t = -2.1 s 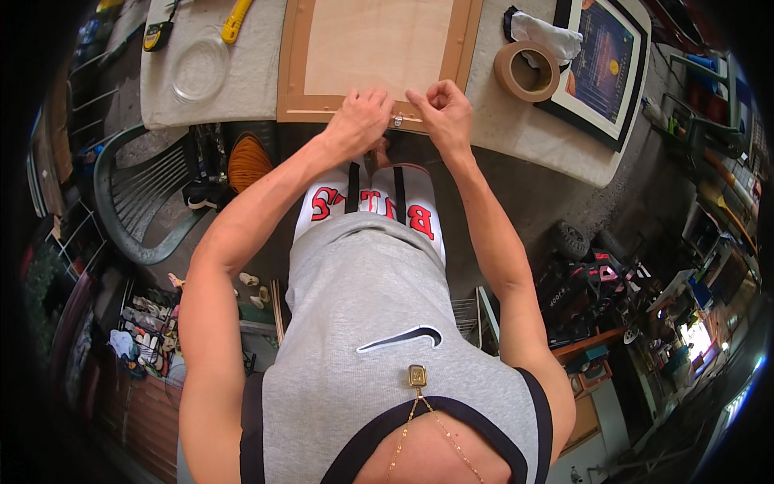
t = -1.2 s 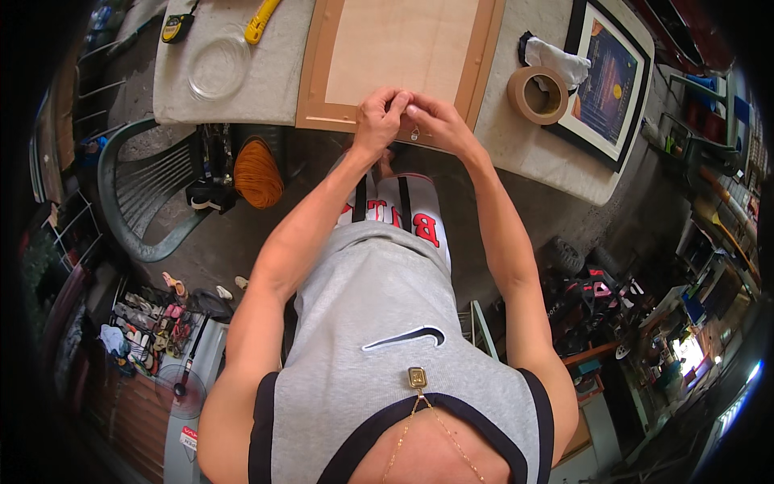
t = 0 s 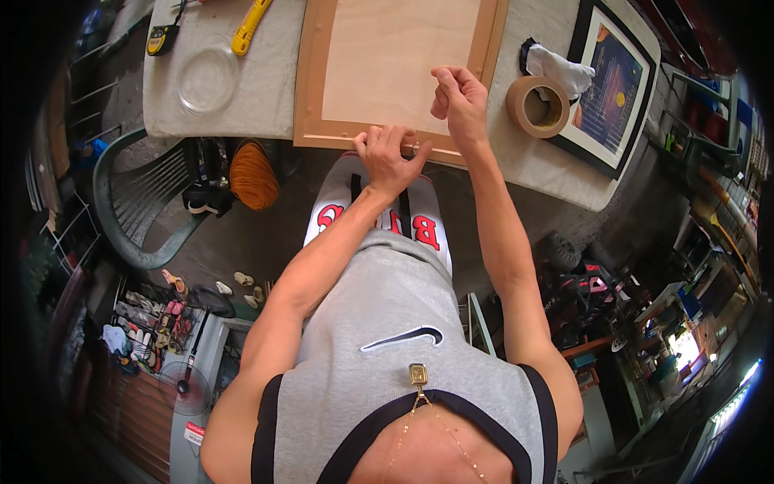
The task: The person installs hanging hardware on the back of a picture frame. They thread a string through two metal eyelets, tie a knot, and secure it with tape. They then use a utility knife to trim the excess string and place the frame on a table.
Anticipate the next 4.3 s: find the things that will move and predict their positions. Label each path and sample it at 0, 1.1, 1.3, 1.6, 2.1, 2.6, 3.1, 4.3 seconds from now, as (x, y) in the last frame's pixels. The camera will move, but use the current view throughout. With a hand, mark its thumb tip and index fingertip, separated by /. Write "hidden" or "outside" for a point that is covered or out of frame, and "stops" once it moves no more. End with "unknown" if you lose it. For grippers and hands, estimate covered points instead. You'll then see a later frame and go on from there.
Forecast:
clear nylon string: (423, 109) (414, 123) (416, 132) (412, 137) (432, 147) (437, 147) (413, 133) (402, 122)
left hand: (427, 143)/(412, 147) (412, 121)/(411, 116) (408, 139)/(409, 135) (403, 135)/(404, 128) (415, 140)/(420, 136) (417, 139)/(416, 134) (410, 135)/(409, 132) (360, 102)/(369, 108)
right hand: (438, 70)/(430, 73) (421, 117)/(421, 116) (427, 126)/(423, 122) (418, 144)/(417, 138) (465, 153)/(455, 155) (485, 140)/(477, 143) (420, 133)/(421, 126) (417, 142)/(417, 131)

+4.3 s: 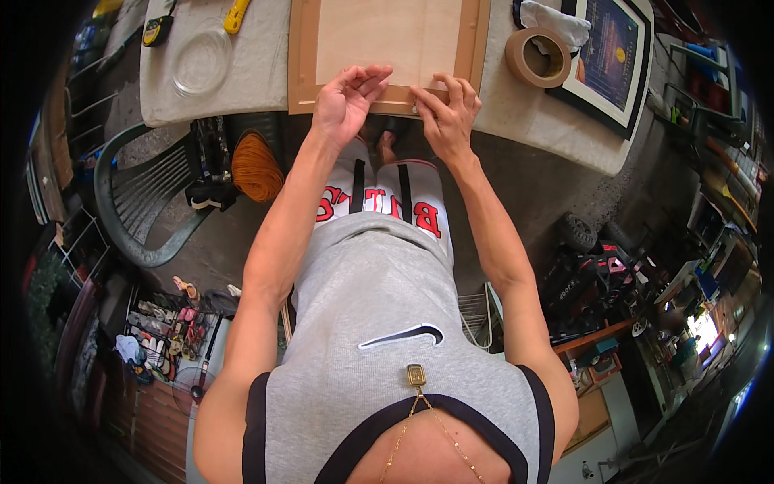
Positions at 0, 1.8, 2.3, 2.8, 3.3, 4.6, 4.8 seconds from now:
clear nylon string: (399, 85) (419, 79) (427, 90) (427, 88) (402, 101) (409, 104) (409, 106)
left hand: (354, 68)/(363, 72) (407, 35)/(414, 42) (398, 90)/(399, 96) (396, 95)/(395, 100) (394, 89)/(397, 90) (402, 100)/(402, 103) (400, 101)/(401, 103)
right hand: (417, 105)/(416, 93) (435, 96)/(426, 97) (459, 73)/(448, 71) (471, 73)/(462, 73) (409, 108)/(412, 103) (413, 110)/(416, 108) (412, 111)/(416, 108)

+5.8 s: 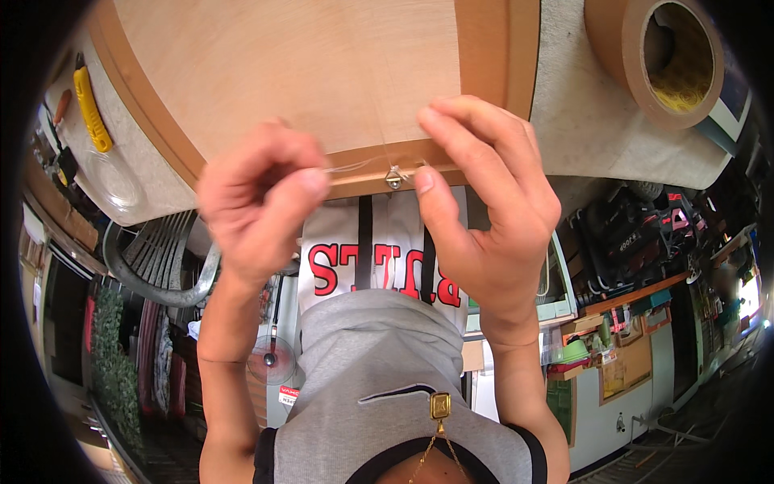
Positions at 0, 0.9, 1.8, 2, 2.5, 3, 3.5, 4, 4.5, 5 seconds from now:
clear nylon string: (360, 162) (397, 175) (375, 155) (368, 155) (364, 153) (360, 154) (313, 137) (394, 176) (379, 151) (379, 151)
left hand: (317, 174)/(316, 170) (359, 135)/(365, 128) (350, 141)/(354, 139) (344, 139)/(350, 135) (340, 145)/(345, 140) (344, 150)/(345, 148) (243, 127)/(256, 140) (314, 123)/(324, 116) (353, 136)/(357, 135) (354, 138)/(358, 143)
right hand: (426, 172)/(421, 128) (428, 211)/(428, 211) (389, 176)/(394, 171) (381, 178)/(387, 168) (374, 177)/(381, 163) (367, 177)/(377, 157) (395, 169)/(409, 113) (396, 227)/(398, 218) (401, 174)/(406, 168) (394, 170)/(399, 167)

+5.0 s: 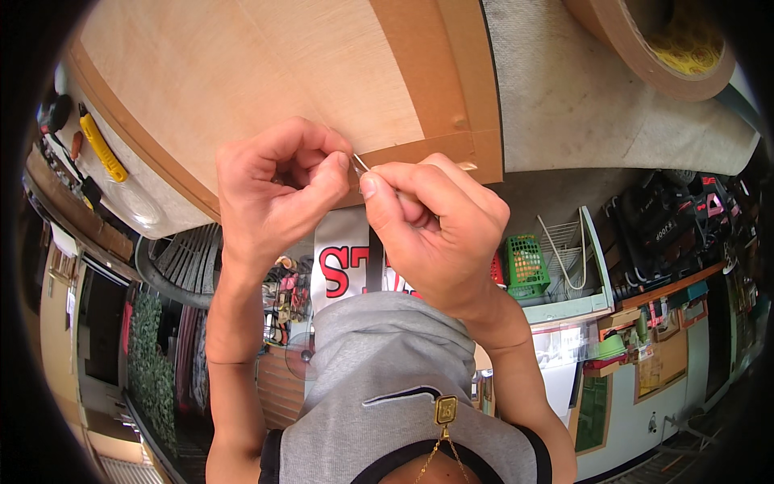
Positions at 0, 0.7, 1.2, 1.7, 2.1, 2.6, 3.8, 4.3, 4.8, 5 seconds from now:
clear nylon string: (359, 162) (355, 167) (355, 164) (366, 181) (358, 178) (339, 168) (331, 165) (331, 170) (331, 162) (334, 160)
left hand: (334, 152)/(339, 156) (327, 151)/(331, 153) (314, 143)/(316, 129) (339, 162)/(341, 154) (329, 161)/(330, 158) (309, 151)/(310, 146) (307, 157)/(306, 150) (307, 157)/(306, 151) (313, 161)/(310, 154) (318, 164)/(320, 153)
right hand: (375, 181)/(379, 178) (370, 185)/(372, 181) (383, 193)/(386, 190) (394, 213)/(405, 213) (384, 210)/(389, 207) (357, 192)/(363, 189) (349, 185)/(358, 181) (352, 188)/(358, 184) (348, 179)/(353, 173) (349, 172)/(354, 169)

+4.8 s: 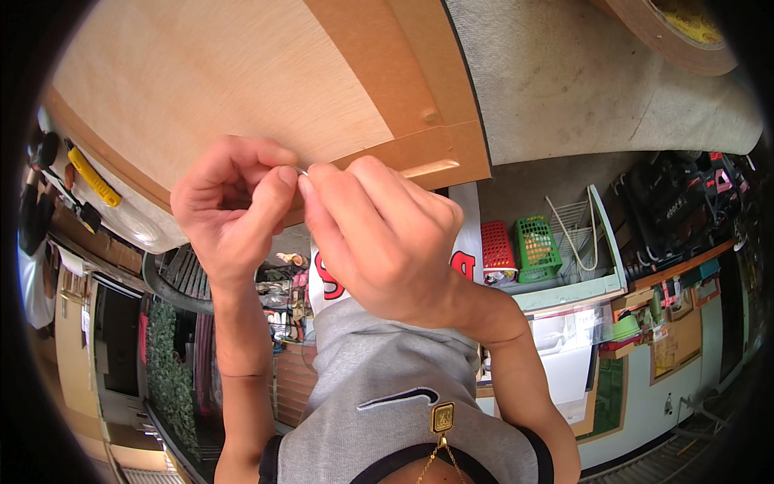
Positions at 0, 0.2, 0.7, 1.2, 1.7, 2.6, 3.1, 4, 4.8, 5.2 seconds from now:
clear nylon string: (301, 171) (305, 167) (227, 167) (252, 257) (322, 178) stops
left hand: (286, 171)/(280, 164) (292, 173)/(291, 162) (120, 185)/(144, 160) (193, 241)/(220, 205) (297, 148)/(300, 142) (291, 148)/(293, 132) (299, 154)/(300, 152) (296, 153)/(296, 135) (298, 160)/(298, 159) (295, 159)/(295, 161)
right hand: (320, 186)/(323, 181) (320, 179)/(325, 176) (336, 184)/(326, 136) (282, 258)/(278, 242) (347, 223)/(347, 197) (348, 228)/(349, 208) (364, 204)/(358, 185) (377, 197)/(371, 186) (364, 205)/(364, 192) (351, 205)/(358, 196)

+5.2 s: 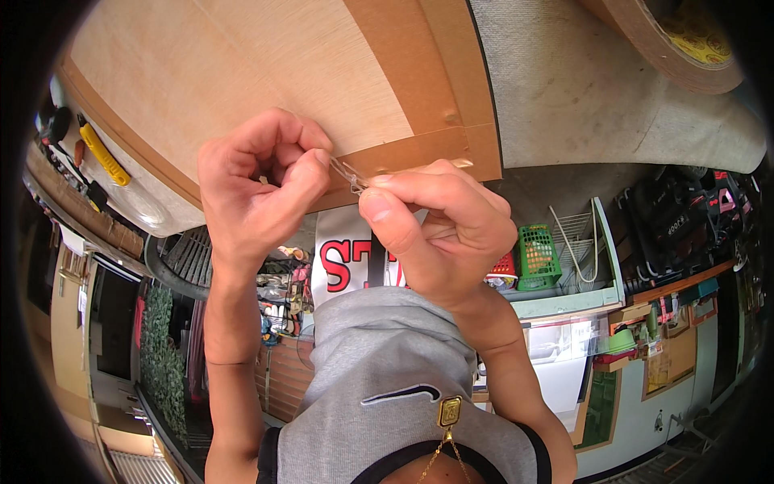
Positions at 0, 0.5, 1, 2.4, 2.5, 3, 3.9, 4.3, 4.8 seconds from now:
clear nylon string: (345, 172) (326, 158) (312, 160) (287, 107) (300, 107) (322, 66) (319, 31) (331, 57) (379, 32)
left hand: (315, 149)/(315, 151) (294, 139)/(295, 133) (290, 147)/(289, 138) (205, 82)/(230, 85) (225, 83)/(244, 96) (261, 41)/(276, 51) (249, 35)/(264, 36) (278, 12)/(292, 10) (372, 58)/(363, 49)
right hand: (369, 196)/(377, 188) (345, 181)/(347, 165) (336, 192)/(341, 165) (360, 154)/(363, 145) (362, 146)/(372, 145) (338, 76)/(353, 62) (353, 23)/(350, 0) (350, 77)/(351, 68) (392, 63)/(390, 45)

